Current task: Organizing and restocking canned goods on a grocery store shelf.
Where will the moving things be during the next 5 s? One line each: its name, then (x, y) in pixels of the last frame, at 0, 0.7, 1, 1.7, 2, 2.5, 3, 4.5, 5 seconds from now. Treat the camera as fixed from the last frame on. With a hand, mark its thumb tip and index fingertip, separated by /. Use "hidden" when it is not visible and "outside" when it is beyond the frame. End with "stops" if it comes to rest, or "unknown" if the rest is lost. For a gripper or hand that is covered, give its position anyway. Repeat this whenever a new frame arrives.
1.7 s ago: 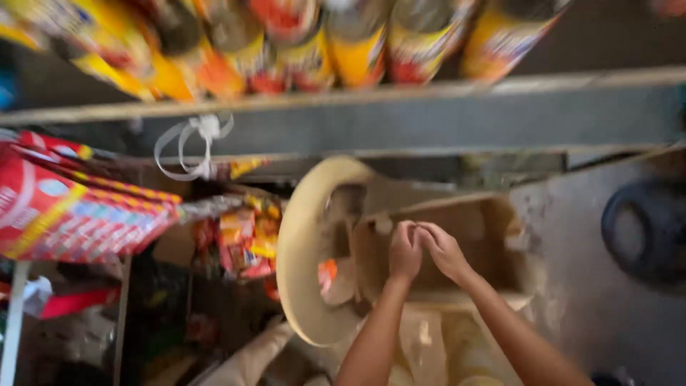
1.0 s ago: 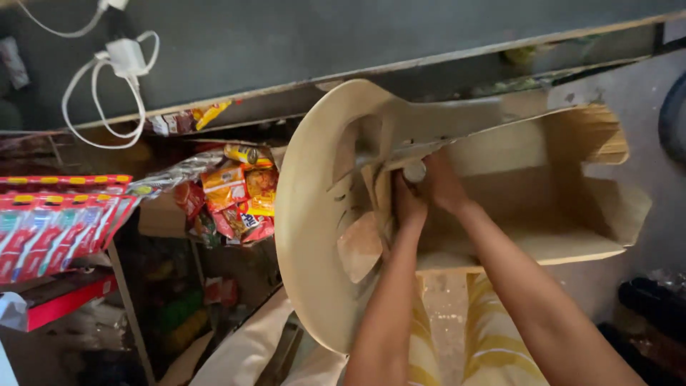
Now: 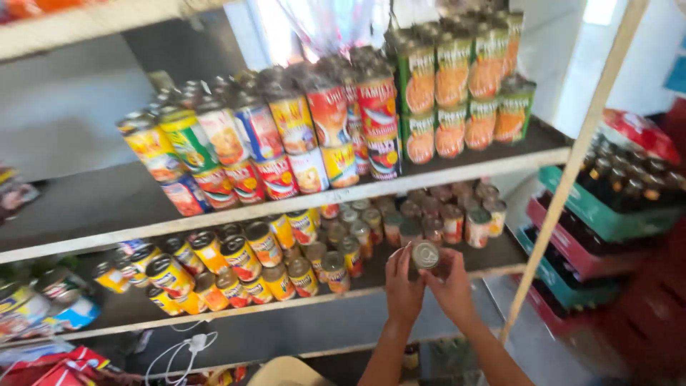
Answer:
small light-green can: (426, 257) (402, 245) (394, 245) stops
green Fresca tuna can: (488, 64) (488, 64) (488, 64) (488, 64) (498, 70) (490, 91) (171, 194) (101, 184) (101, 184)
left hand: (425, 268)/(409, 244) (405, 259)/(386, 240) (405, 257)/(384, 240) (538, 149)/(542, 108) (521, 115)/(510, 70) (478, 137)/(452, 93) (132, 226)/(113, 188) (429, 172)/(429, 132) (518, 127)/(515, 110)
right hand: (422, 271)/(437, 250) (411, 268)/(413, 263) (411, 270)/(414, 264) (553, 128)/(551, 123) (503, 80)/(519, 62) (484, 112)/(512, 74) (145, 222)/(157, 173) (433, 175)/(442, 136) (514, 135)/(539, 103)

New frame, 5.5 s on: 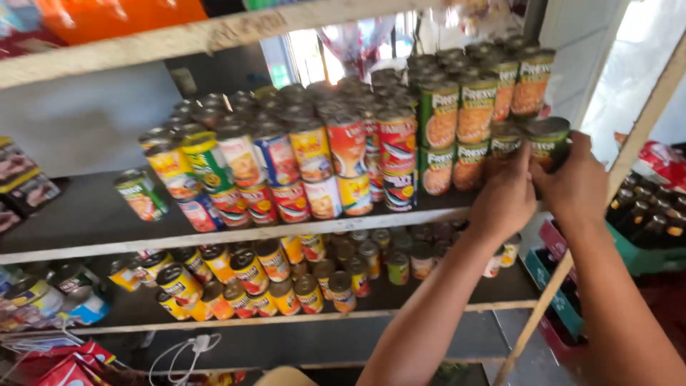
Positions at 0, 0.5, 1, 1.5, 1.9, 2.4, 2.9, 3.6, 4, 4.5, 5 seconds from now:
green Fresca tuna can: (140, 195) (140, 195) (140, 195) (140, 195) (145, 177) (139, 175) (133, 173) stops
green Fresca tuna can: (547, 145) (408, 167) (91, 133) (122, 141) (143, 133) (104, 128) stops
green Fresca tuna can: (504, 148) (504, 148) (504, 148) (504, 148) (504, 148) (504, 148) (504, 148) (488, 146) (479, 153) (162, 174) (146, 180)
left hand: (527, 176)/(522, 137) (399, 215)/(385, 171) (93, 167)/(76, 135) (115, 168)/(126, 151) (159, 183)/(150, 166) (104, 158)/(103, 136) (439, 184)/(443, 153) (477, 169)/(478, 140) (457, 187)/(449, 143) (158, 203)/(142, 161) (145, 191)/(140, 165)
right hand: (529, 161)/(572, 140) (391, 199)/(420, 173) (83, 160)/(95, 116) (126, 165)/(143, 146) (142, 176)/(157, 145) (129, 219)/(116, 191) (448, 193)/(449, 165) (485, 158)/(501, 131) (464, 171)/(498, 138) (151, 194)/(164, 160) (138, 185)/(142, 167)

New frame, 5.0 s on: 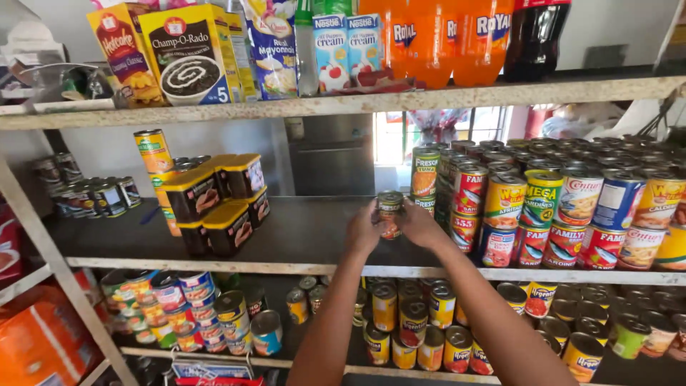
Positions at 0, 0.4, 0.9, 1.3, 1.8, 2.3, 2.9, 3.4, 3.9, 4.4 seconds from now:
green Fresca tuna can: (390, 214) (391, 209) (377, 206) stops
green Fresca tuna can: outside outside outside outside outside outside (601, 173) (371, 155) (384, 159) (371, 165)
left hand: (389, 224)/(382, 201) (384, 220)/(375, 193) (450, 208)/(446, 189) outside outside outside (616, 211)/(570, 168) (378, 176)/(353, 151) (388, 179)/(380, 166) (381, 192)/(363, 172)
right hand: (392, 217)/(392, 202) (399, 226)/(401, 212) (482, 240)/(478, 225) outside outside outside (602, 200)/(597, 181) (393, 188)/(392, 165) (392, 205)/(394, 175) (396, 214)/(394, 188)

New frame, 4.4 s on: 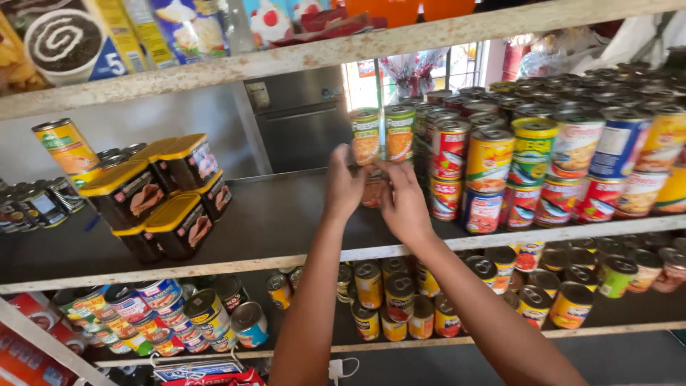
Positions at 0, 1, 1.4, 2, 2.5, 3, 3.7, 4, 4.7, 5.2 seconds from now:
green Fresca tuna can: outside outside outside outside outside (383, 177) stops
left hand: (367, 165)/(345, 145) outside outside outside (676, 173)/(630, 121) (388, 199)/(369, 172) (373, 187)/(357, 183) (495, 223)/(489, 214) outside outside
right hand: (389, 190)/(384, 161) outside outside outside outside (401, 198)/(397, 167) (395, 200)/(400, 190) (510, 269)/(516, 229) outside outside

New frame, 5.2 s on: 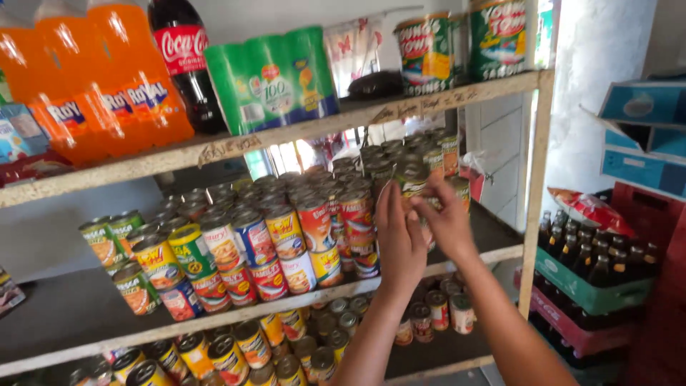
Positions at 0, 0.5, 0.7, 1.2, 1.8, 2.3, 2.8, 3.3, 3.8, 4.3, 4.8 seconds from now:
green Fresca tuna can: (413, 184) (221, 242) (100, 269) (78, 281) (89, 281) stops
green Fresca tuna can: hidden hidden hidden hidden hidden hidden hidden (416, 205) (382, 198) (81, 239) (47, 237)
left hand: (414, 212)/(391, 184) (253, 269)/(211, 230) (138, 298)/(102, 261) (105, 293)/(94, 268) (103, 285)/(83, 261) (196, 259)/(189, 227) (427, 221)/(419, 195) (411, 223)/(401, 201) (381, 233)/(358, 188) (113, 260)/(74, 226) (83, 252)/(65, 229)
right hand: (415, 202)/(423, 189) (267, 255)/(279, 216) (152, 289)/(159, 254) (101, 298)/(96, 274) (107, 296)/(105, 273) (193, 272)/(183, 237) (433, 231)/(432, 203) (412, 216)/(415, 198) (379, 216)/(392, 183) (111, 252)/(129, 229) (74, 262)/(64, 238)

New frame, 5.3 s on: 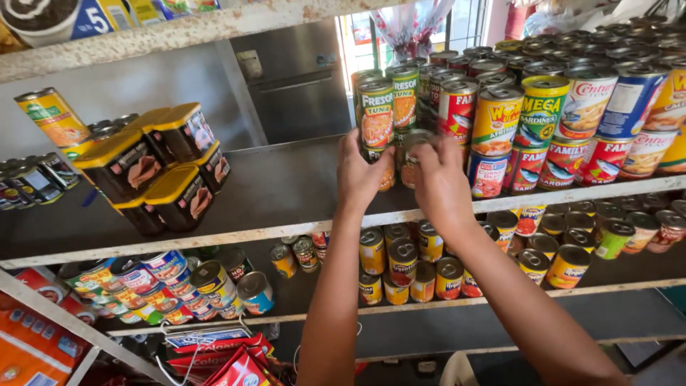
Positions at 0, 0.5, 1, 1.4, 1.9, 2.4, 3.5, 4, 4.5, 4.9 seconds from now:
green Fresca tuna can: outside outside outside outside outside outside (444, 98) (420, 93) stops
left hand: (392, 148)/(361, 128) (395, 147)/(357, 121) (596, 139)/(597, 114) outside outside outside (448, 133)/(429, 85) (422, 127)/(409, 91) (422, 126)/(423, 103) (559, 112)/(564, 84)
right hand: (424, 170)/(418, 149) (424, 173)/(416, 156) (603, 155)/(627, 119) outside outside outside (444, 126)/(468, 89) (431, 134)/(444, 89) (440, 155)/(431, 119) (563, 141)/(575, 97)

